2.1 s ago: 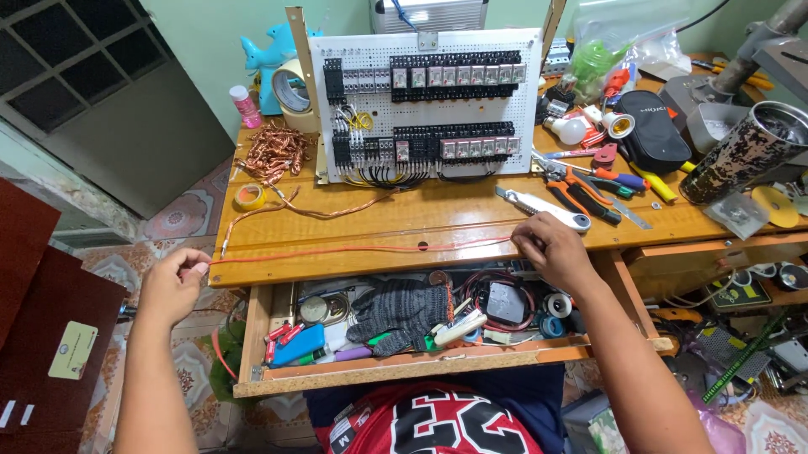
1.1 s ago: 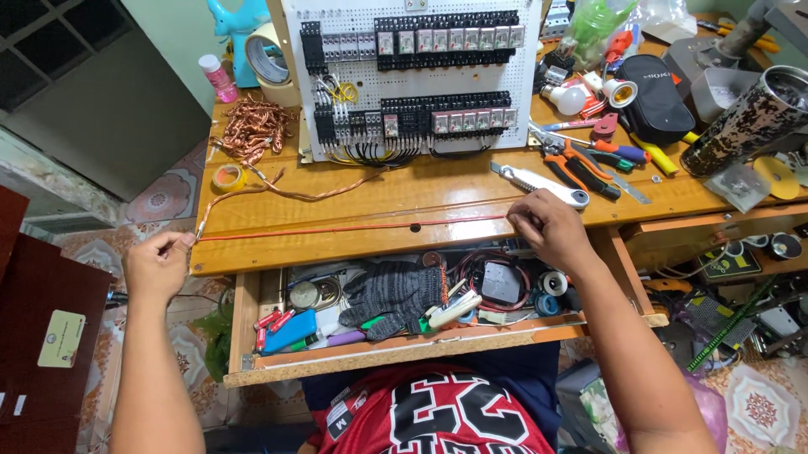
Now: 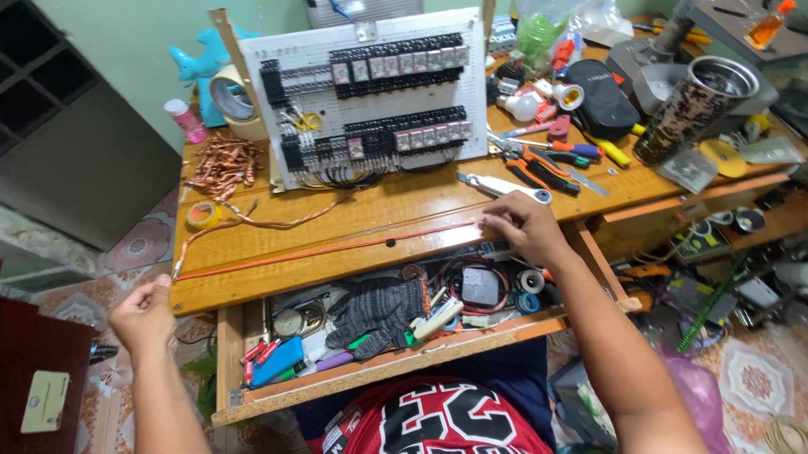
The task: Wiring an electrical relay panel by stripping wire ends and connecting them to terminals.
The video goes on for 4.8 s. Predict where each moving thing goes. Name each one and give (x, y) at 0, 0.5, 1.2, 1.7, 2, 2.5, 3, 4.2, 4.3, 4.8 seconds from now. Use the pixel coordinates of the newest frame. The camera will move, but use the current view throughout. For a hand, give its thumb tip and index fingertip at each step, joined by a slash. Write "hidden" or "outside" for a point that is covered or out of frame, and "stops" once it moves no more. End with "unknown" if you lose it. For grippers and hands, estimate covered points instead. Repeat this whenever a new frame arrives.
red insulated wire: (328, 251) (328, 248) (327, 256) (313, 258) (402, 241) (347, 253) (344, 254) stops
white utility knife: (502, 187) (502, 187) (471, 179) (258, 248) (190, 271) (247, 257) (238, 258) (246, 261) (247, 261) (255, 258)
right hand: (488, 221)/(484, 213) (515, 169)/(521, 158) (471, 184)/(458, 162) (268, 254)/(268, 248) (198, 277)/(200, 271) (176, 286)/(193, 279) (175, 279)/(191, 278) (183, 285)/(198, 289) (182, 283)/(198, 286) (197, 280)/(208, 281)

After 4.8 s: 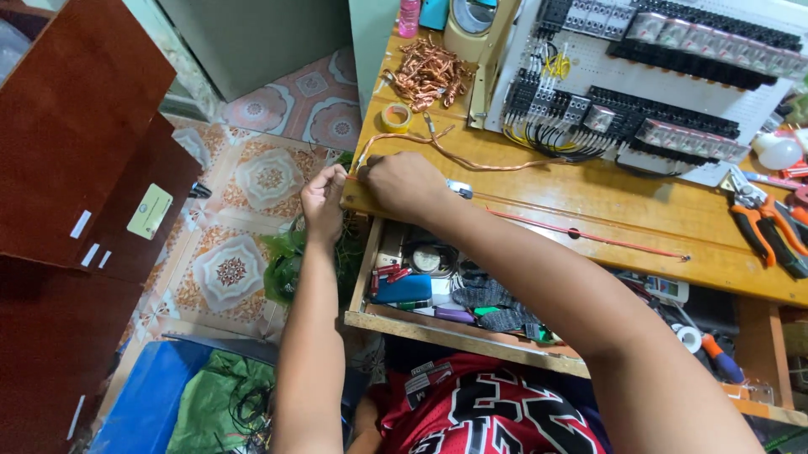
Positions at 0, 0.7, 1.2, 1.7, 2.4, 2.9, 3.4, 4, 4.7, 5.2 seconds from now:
white utility knife: (456, 188) (458, 195) (459, 190) (454, 190) (452, 197) (462, 201) (469, 204) (468, 210) (487, 209) (490, 208)
left hand: (343, 172)/(346, 175) (354, 168)/(347, 171) (356, 173)/(345, 172) (355, 173)/(346, 173) (353, 171)/(344, 171) (355, 172)/(344, 170) (353, 173)/(342, 172) (356, 171)/(344, 171) (353, 171)/(340, 168) (366, 181)/(366, 175)
right hand: (380, 181)/(385, 185) (384, 185)/(385, 187) (370, 177)/(384, 181) (369, 181)/(382, 181) (377, 180)/(380, 188) (389, 184)/(387, 192) (396, 191)/(395, 196) (396, 197)/(395, 199) (410, 195)/(406, 190) (409, 199)/(405, 196)

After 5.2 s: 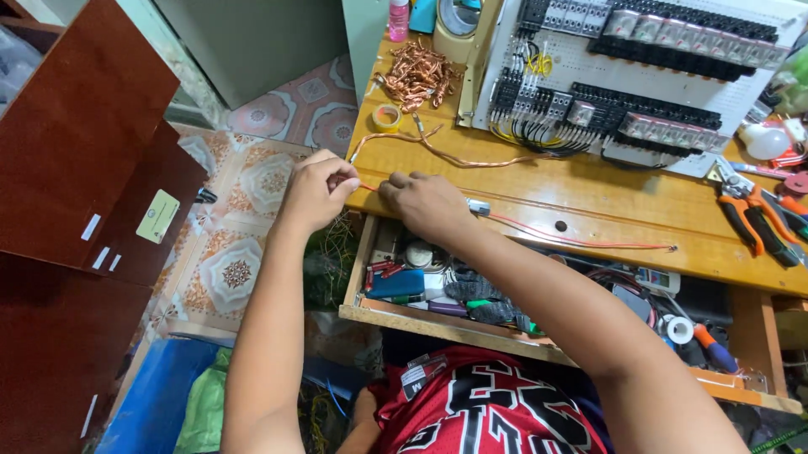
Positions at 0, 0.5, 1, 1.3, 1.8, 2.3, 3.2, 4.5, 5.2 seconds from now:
red insulated wire: (508, 219) (509, 217) (516, 230) (535, 245) (530, 245) (502, 218) (490, 215) (497, 218) (505, 221)
white utility knife: (475, 206) (476, 201) (487, 214) (397, 235) (391, 241) (466, 198) (462, 201) (457, 211) (469, 217)
left hand: (355, 182)/(355, 176) (355, 179)/(351, 177) (336, 191)/(342, 198) (319, 237)/(331, 235) (333, 243)/(337, 237) (346, 182)/(348, 182) (333, 185)/(346, 197) stops
right hand: (396, 199)/(392, 196) (392, 193)/(397, 194) (393, 206)/(396, 203) (403, 226)/(397, 222) (397, 232)/(392, 228) (372, 197)/(375, 193) (371, 200)/(377, 200) (376, 199)/(379, 206) (390, 208)/(387, 206)

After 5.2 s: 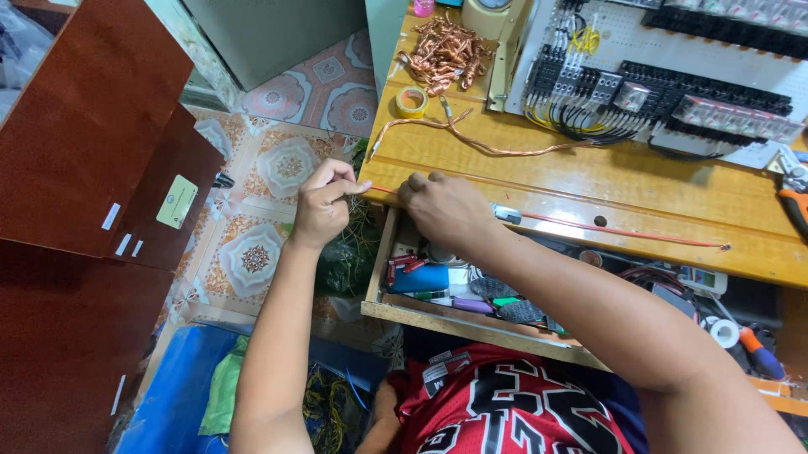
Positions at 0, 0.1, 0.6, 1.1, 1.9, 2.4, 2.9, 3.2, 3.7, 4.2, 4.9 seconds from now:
white utility knife: (502, 213) (509, 212) (502, 209) (493, 200) (485, 216) (499, 215) (496, 212) (494, 210) (493, 212) (493, 206) (496, 202)
left hand: (356, 177)/(370, 188) (355, 177)/(369, 188) (375, 183)/(365, 181) stops
right hand: (417, 203)/(413, 200) (424, 204)/(421, 200) (408, 194)/(410, 194) (395, 185)/(405, 191) (407, 198)/(404, 199) (420, 205)/(414, 204) (404, 190)/(411, 181) (394, 192)/(402, 191) (397, 190)/(406, 195) (403, 188)/(404, 193) (401, 194)/(407, 196)

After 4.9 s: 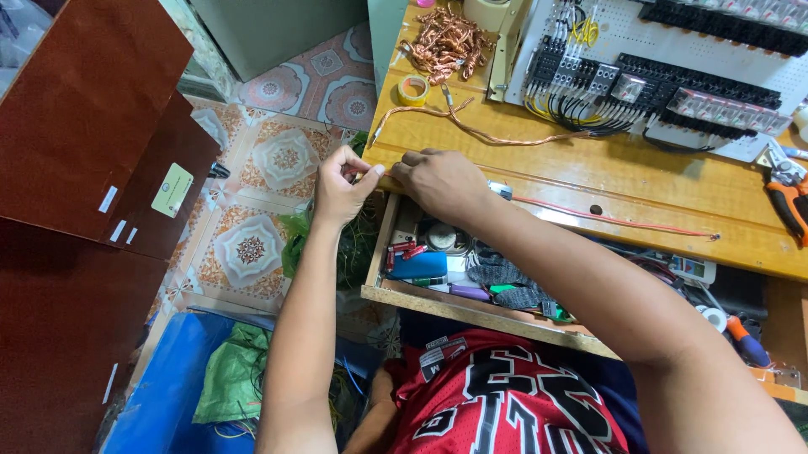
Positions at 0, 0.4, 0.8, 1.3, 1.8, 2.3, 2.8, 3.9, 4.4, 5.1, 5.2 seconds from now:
red insulated wire: (538, 204) (540, 204) (542, 205) (535, 203) (539, 203) (544, 204) (545, 205) (541, 204) (538, 204) (551, 206) (555, 207)
white utility knife: (497, 189) (505, 190) (507, 189) (510, 190) (511, 188) (520, 191) (519, 189) (514, 194) (517, 193) (530, 197) (535, 197)
left hand: (381, 166)/(369, 166) (380, 167)/(369, 166) (379, 166)/(368, 166) (380, 166)/(365, 167) (396, 169)/(381, 164) stops
right hand: (403, 181)/(410, 183) (407, 179)/(416, 183) (411, 179)/(417, 183) (419, 179)/(420, 182) (421, 178)/(424, 184) (423, 181)/(432, 182) (418, 181)/(428, 181) (422, 179)/(426, 182) (425, 180)/(428, 182) (444, 180)/(443, 185) (448, 180)/(447, 185)

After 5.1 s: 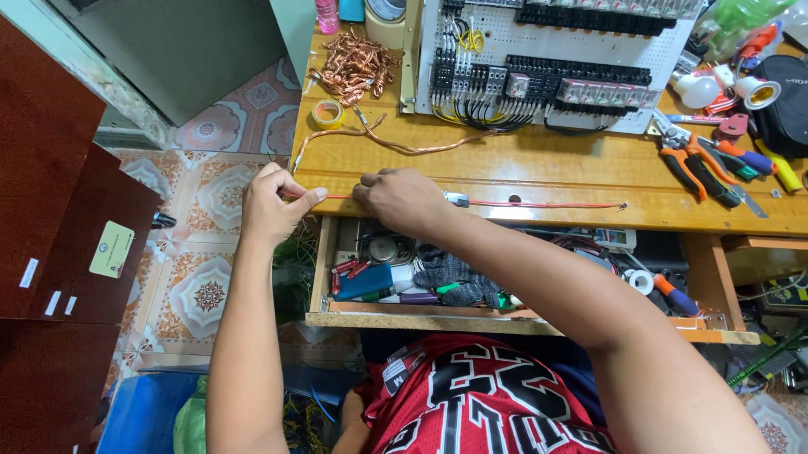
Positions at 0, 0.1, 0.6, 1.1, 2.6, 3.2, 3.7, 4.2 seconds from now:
white utility knife: (453, 198) (458, 198) (457, 196) (459, 198) (451, 193) (457, 195) (464, 195) (364, 190)
left hand: (322, 192)/(301, 196) (322, 192)/(302, 195) (324, 193)/(303, 194) (337, 194)/(323, 194) stops

